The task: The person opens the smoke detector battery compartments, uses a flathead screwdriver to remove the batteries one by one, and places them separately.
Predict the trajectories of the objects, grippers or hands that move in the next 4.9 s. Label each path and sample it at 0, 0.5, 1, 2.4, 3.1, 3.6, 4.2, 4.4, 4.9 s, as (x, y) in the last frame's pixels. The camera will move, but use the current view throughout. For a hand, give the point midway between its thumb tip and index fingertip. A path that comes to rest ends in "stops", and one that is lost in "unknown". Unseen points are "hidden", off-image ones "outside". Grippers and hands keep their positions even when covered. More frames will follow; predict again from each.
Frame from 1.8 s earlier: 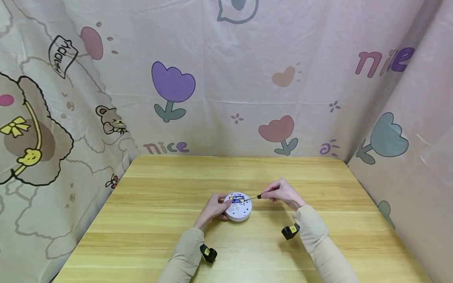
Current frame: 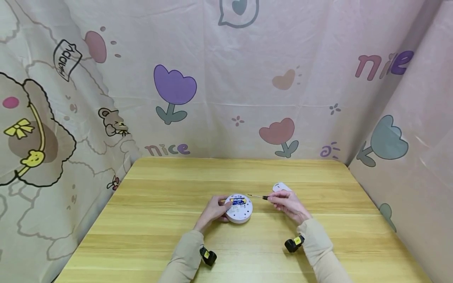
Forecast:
blue and yellow battery: (239, 200) (239, 200) (238, 200) (240, 201) (242, 201) (243, 202) (244, 203) stops

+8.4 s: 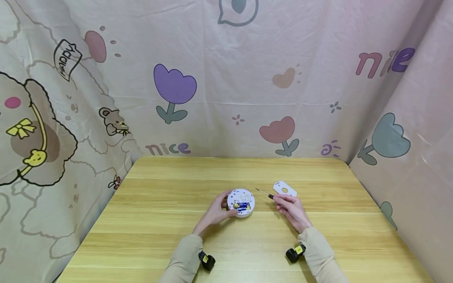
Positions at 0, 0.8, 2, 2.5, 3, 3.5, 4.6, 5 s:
black and orange screwdriver: (274, 197) (274, 198) (269, 201) (265, 201) (262, 201) (259, 200) (263, 199) (266, 199)
right hand: (272, 199) (272, 199) (265, 204) (261, 204) (256, 203) (254, 204) (258, 203) (262, 202)

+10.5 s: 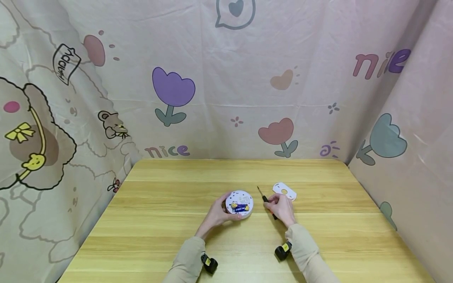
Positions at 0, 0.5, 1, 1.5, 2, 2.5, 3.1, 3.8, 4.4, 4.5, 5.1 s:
blue and yellow battery: (241, 210) (241, 210) (241, 210) (241, 210) (241, 210) (241, 210) (241, 209) (242, 209) (249, 204) (252, 202) (259, 198)
right hand: (263, 204) (263, 203) (265, 203) (262, 201) (247, 207) (243, 209) (243, 210) (244, 209) (251, 205) (253, 204) (261, 200)

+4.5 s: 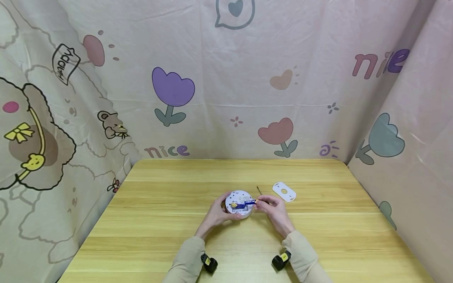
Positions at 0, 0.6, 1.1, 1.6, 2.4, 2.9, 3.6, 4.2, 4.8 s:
blue and yellow battery: (252, 202) (259, 198) (268, 193) (272, 198) stops
right hand: (253, 204) (261, 200) (269, 198) (271, 201) (270, 205) (270, 206) (270, 204) (268, 199) (260, 201)

